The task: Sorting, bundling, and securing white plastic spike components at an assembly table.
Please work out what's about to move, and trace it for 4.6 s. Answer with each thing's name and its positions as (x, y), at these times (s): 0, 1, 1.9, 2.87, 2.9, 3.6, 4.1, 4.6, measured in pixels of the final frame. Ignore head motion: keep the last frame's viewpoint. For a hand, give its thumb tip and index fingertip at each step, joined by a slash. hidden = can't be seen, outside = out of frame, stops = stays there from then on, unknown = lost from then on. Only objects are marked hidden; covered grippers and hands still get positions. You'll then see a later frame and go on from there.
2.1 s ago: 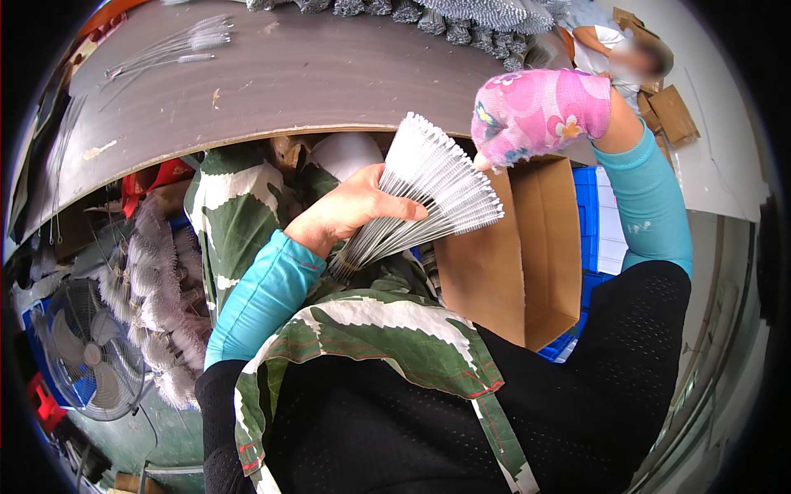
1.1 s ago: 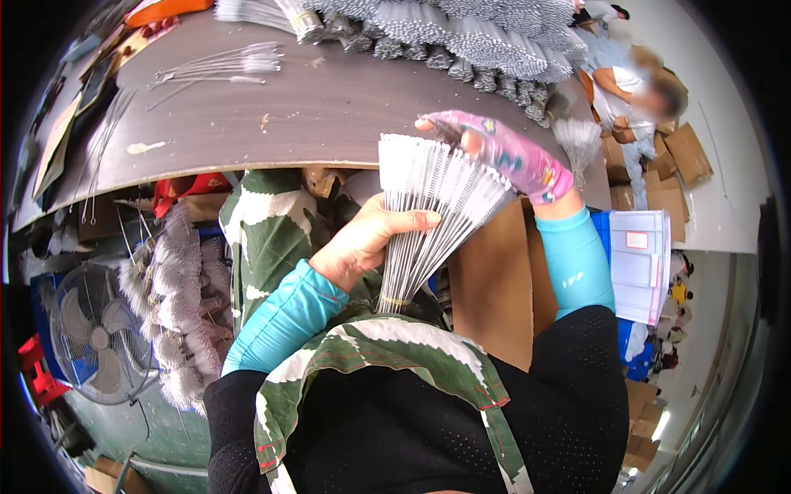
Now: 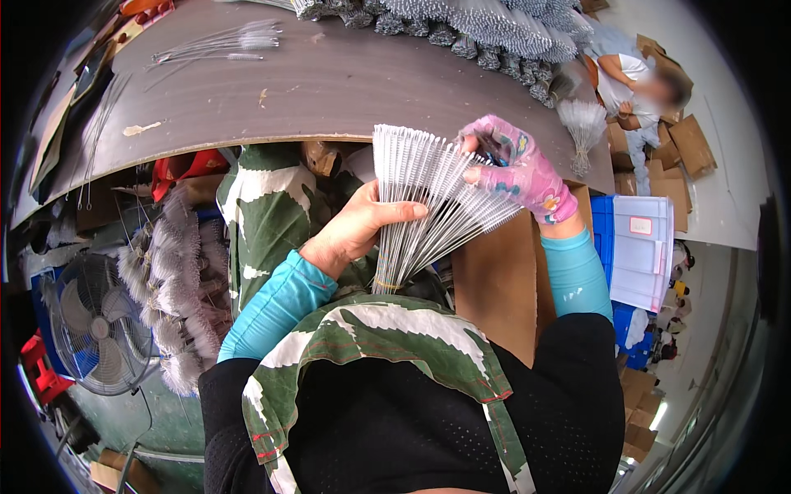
small blue-handled thread snips: (491, 147) (478, 137) (482, 142) (460, 128) (459, 129) (470, 133) stops
left hand: (424, 209)/(428, 184) (417, 211)/(432, 186) (418, 214)/(425, 184) (409, 211)/(426, 190) (405, 211)/(423, 192) (408, 214)/(419, 189) (398, 219)/(415, 195) (383, 190)/(415, 190)
right hand: (473, 179)/(462, 137) (463, 169)/(458, 143) (464, 173)/(465, 152) (433, 154)/(423, 122) (436, 155)/(426, 124) (445, 158)/(444, 144) (443, 160)/(457, 155) (454, 157)/(431, 128)

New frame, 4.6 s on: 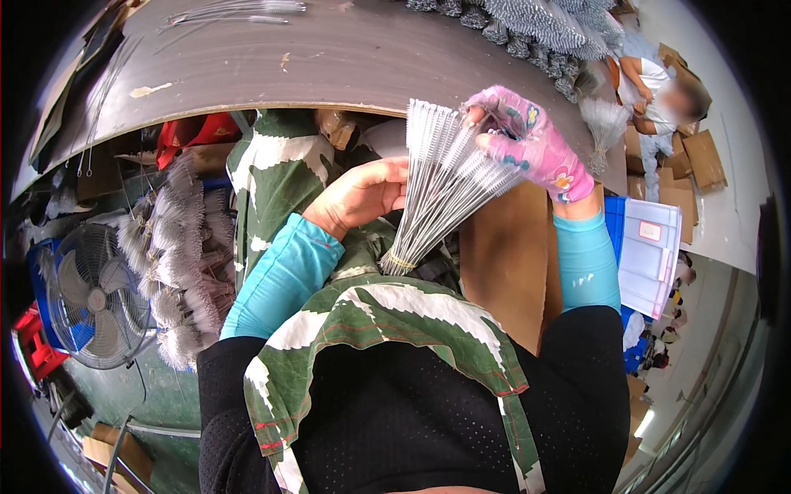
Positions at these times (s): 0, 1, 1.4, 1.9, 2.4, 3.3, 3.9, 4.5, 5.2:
bundle of white wire brushes: (442, 180) (432, 175) (437, 181) (445, 181) (441, 187) (456, 189) (426, 113) (52, 130) (46, 155)
small blue-handled thread snips: (504, 122) hidden hidden hidden hidden hidden (649, 130) (194, 29) (220, 12)
left hand: (407, 166)/(439, 170) (433, 198)/(443, 170) (420, 189)/(436, 178) (435, 199)/(443, 184) (426, 188)/(441, 182) (425, 205)/(437, 206) (441, 199)/(453, 172) (131, 129)/(102, 120) (96, 154)/(86, 144)
right hand: (485, 140)/(465, 108) (465, 122)/(450, 108) (470, 139)/(469, 122) (487, 139)/(485, 135) (469, 140)/(452, 112) (500, 150)/(485, 124) (615, 94)/(625, 67) (132, 55)/(134, 42) (153, 40)/(157, 37)

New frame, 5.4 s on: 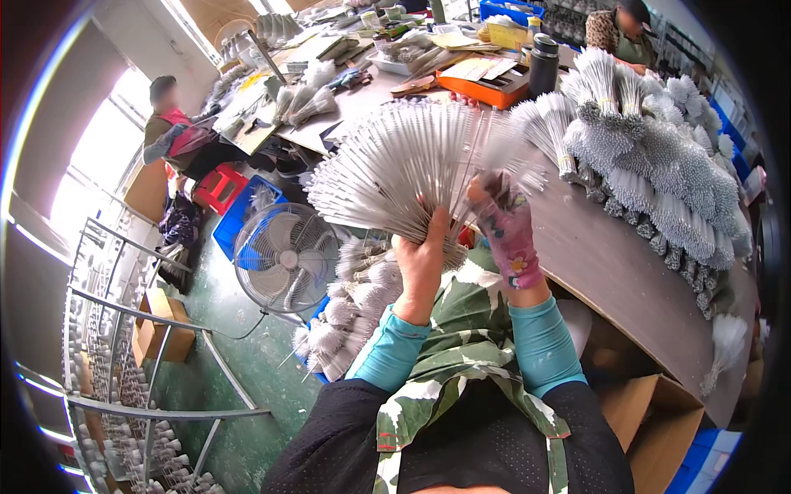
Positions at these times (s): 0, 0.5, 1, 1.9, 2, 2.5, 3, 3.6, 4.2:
bundle of white wire brushes: (410, 177) (454, 167) (468, 177) (510, 223) (543, 235) (676, 369) (639, 455) hidden hidden
small blue-handled thread snips: (499, 190) hidden hidden hidden hidden hidden hidden hidden (703, 281)
left hand: (438, 208)/(431, 197) (449, 202)/(440, 193) (458, 200)/(454, 198) (512, 324)/(512, 290) (526, 332)/(536, 289) (580, 371)/(618, 328) (599, 271)/(607, 249) (601, 290)/(609, 268) (604, 325)/(620, 308)
right hand: (474, 186)/(477, 179) (488, 193)/(491, 184) (501, 195)/(509, 186) (505, 284)/(547, 245) (536, 291)/(563, 262) (673, 374)/(671, 360) (651, 447)/(645, 452) (624, 455)/(623, 452) (695, 270)/(694, 259)

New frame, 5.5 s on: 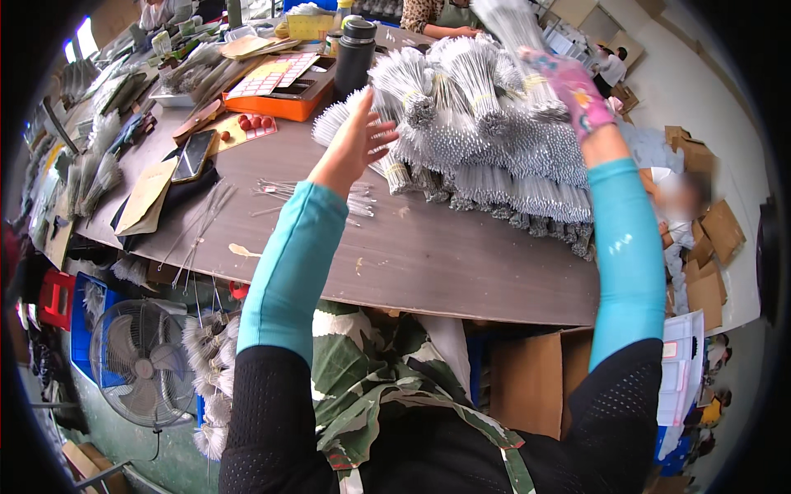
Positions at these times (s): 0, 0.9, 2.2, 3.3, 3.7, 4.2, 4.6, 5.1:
bundle of white wire brushes: (476, 84) (474, 212) (413, 310) (405, 322) (408, 320) stops
bundle of white wire brushes: (522, 43) (588, 252) (468, 250) stops
left hand: (368, 93)/(377, 118) (423, 264)/(419, 225) (416, 341)/(390, 303) (406, 331)/(406, 318) stops
right hand: (523, 56)/(523, 54) (593, 283)/(579, 279) (418, 332)/(428, 301) (463, 328)/(448, 348) (444, 327)/(444, 345) (430, 323)/(449, 330) (429, 324)/(452, 328) (438, 325)/(455, 336)

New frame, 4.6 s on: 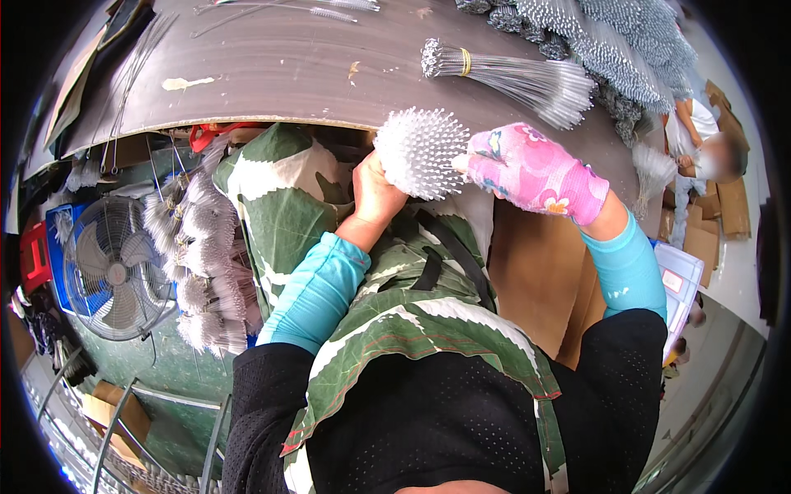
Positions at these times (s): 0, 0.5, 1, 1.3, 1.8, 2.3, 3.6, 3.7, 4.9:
left hand: (414, 167)/(409, 154) (415, 168)/(409, 150) (416, 167)/(408, 150) (415, 167)/(407, 150) (416, 168)/(407, 142) (417, 169)/(402, 138) (412, 163)/(394, 152) stops
right hand: (459, 164)/(489, 175) (472, 168)/(490, 187) (459, 167)/(488, 179) (468, 168)/(490, 189) (460, 172)/(488, 194) (471, 180)/(489, 208) (464, 175)/(478, 202) (463, 174)/(478, 200) (454, 194)/(446, 174)

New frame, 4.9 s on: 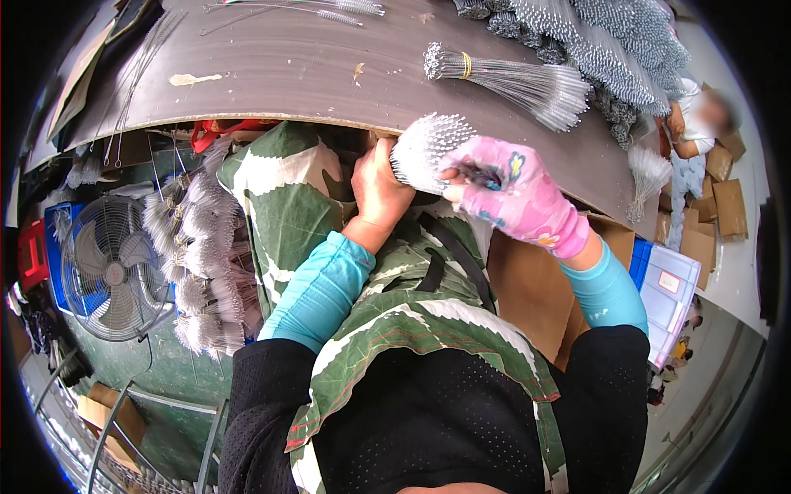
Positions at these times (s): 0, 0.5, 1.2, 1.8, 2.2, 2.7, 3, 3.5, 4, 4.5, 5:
bundle of white wire brushes: (430, 154) (461, 181) (451, 197) (456, 184) (460, 184) (453, 195) (458, 185) (461, 183) (459, 177) (424, 156) (415, 157)
small blue-handled thread snips: (482, 175) (485, 128) (470, 131) (520, 110) (536, 143) (468, 131) (536, 136) (496, 134) (520, 127) (454, 82) (450, 102)
left hand: (414, 165)/(399, 149) (466, 226)/(445, 169) (446, 158)/(449, 152) (435, 148)/(439, 147) (446, 150)/(451, 151) (447, 158)/(446, 156) (437, 152)/(440, 147) (450, 187)/(420, 150) (452, 204)/(445, 163) (420, 204)/(426, 170) (415, 211)/(421, 169)
right hand: (456, 191)/(448, 172) (471, 140)/(466, 134) (461, 147)/(454, 138) (494, 109)/(495, 121) (517, 143)/(511, 137) (459, 138)/(467, 121) (516, 130)/(511, 132) (481, 136)/(481, 128) (494, 133)/(487, 138) (439, 100)/(429, 102) (434, 118)/(422, 113)

